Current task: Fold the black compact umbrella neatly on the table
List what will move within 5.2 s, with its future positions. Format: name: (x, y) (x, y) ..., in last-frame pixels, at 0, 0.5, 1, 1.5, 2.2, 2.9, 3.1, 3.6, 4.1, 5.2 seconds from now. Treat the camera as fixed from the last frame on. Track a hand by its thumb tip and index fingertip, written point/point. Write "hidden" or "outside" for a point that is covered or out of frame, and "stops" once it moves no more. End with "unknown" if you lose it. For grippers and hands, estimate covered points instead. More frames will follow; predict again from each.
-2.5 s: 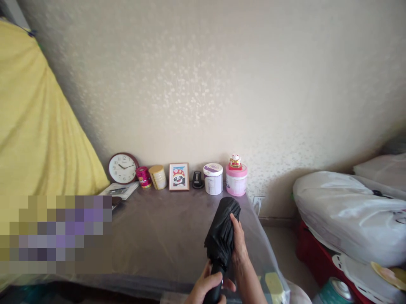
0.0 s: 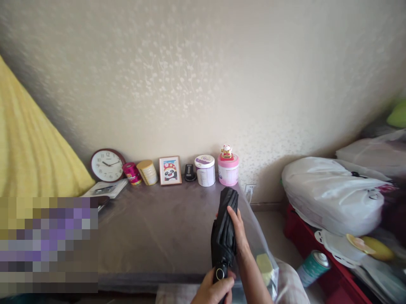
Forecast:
black compact umbrella: (224, 233) (222, 234) (218, 238) stops
left hand: (233, 275)/(235, 278) (227, 277)/(225, 271) (230, 279)/(224, 269) unknown
right hand: (229, 207)/(226, 205) (224, 211)/(227, 208) (218, 214)/(229, 208) (219, 216)/(229, 211) (216, 217)/(222, 213) (218, 215)/(225, 211) (222, 215)/(224, 213) (219, 217)/(226, 212) (223, 218)/(222, 217) (221, 216)/(223, 217)

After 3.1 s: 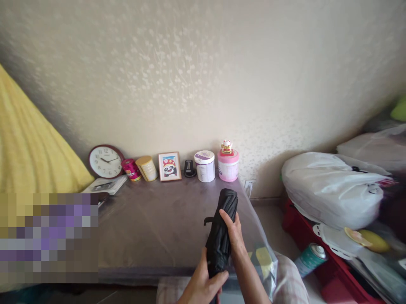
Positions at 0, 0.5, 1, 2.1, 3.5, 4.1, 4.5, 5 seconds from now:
black compact umbrella: (221, 234) (221, 233) (222, 234) (219, 235) (209, 227) stops
left hand: (229, 269)/(219, 252) (226, 270)/(212, 247) (228, 272)/(228, 260) (220, 263)/(207, 234) (209, 239)/(205, 224) (208, 242)/(203, 221) (208, 245)/(203, 223) (205, 242)/(200, 222)
right hand: (223, 210)/(224, 208) (219, 212)/(226, 207) (223, 213)/(223, 212) (221, 211)/(223, 212) (221, 228)/(220, 227) (212, 225)/(209, 224) (209, 222)/(205, 222) (215, 220)/(207, 214)

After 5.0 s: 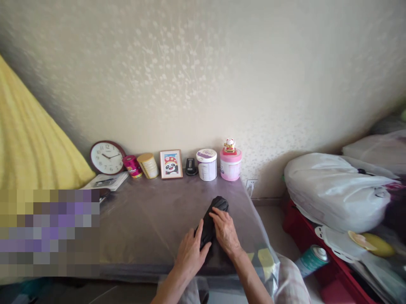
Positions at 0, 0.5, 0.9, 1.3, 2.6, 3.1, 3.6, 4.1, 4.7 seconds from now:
black compact umbrella: (210, 225) (208, 227) (208, 227) (205, 229) (206, 226) (202, 223) (197, 219) (196, 217) (203, 211)
left hand: (206, 241)/(202, 222) (200, 239)/(197, 222) (199, 249)/(199, 228) (195, 259)/(201, 234) (189, 249)/(192, 228) (181, 240)/(181, 224) (173, 238)/(173, 219) (169, 238)/(173, 215) (182, 239)/(183, 225)
right hand: (217, 219)/(209, 214) (223, 218)/(218, 213) (226, 220)/(221, 217) (207, 226)/(201, 217) (237, 220)/(235, 218) (237, 222)/(234, 220) (235, 223)/(233, 221) (234, 224)/(231, 222) (237, 225)/(232, 223)

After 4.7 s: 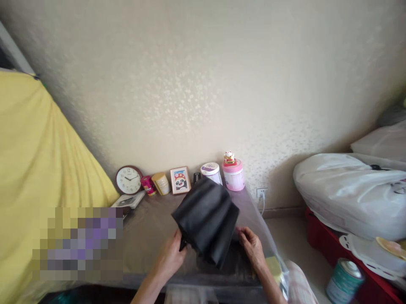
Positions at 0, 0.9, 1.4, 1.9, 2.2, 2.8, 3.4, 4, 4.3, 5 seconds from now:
black compact umbrella: (206, 220) (222, 212) (215, 220) (209, 226) (213, 230) (224, 231) (221, 230) (226, 230) (226, 233) (220, 230)
left hand: (188, 247)/(188, 234) (201, 245)/(201, 247) unknown

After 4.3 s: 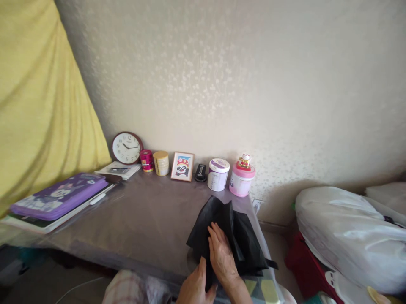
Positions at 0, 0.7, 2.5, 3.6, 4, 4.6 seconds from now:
black compact umbrella: (226, 240) (224, 238) (225, 250) (222, 245) (221, 240) (222, 241)
right hand: (212, 238)/(208, 227) (229, 234)/(222, 226) (217, 207)/(216, 207) (221, 202)/(219, 198) (237, 241)/(245, 230) (238, 238)/(232, 237)

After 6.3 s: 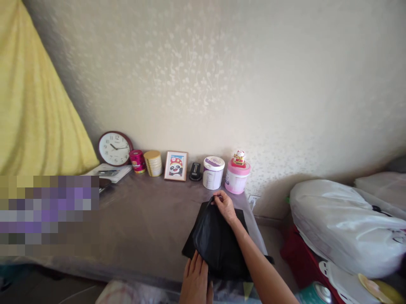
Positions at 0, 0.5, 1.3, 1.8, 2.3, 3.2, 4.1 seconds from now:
left hand: (203, 282)/(208, 255) (203, 281)/(207, 257) (212, 277)/(214, 241) (213, 279)/(214, 245) (207, 279)/(213, 245) (204, 277)/(212, 245) (208, 274)/(211, 245)
right hand: (215, 196)/(214, 195) (209, 202)/(205, 200) (207, 204)/(203, 203) (199, 230)/(198, 233) (206, 209)/(203, 208) (243, 241)/(244, 233) (222, 258)/(216, 251)

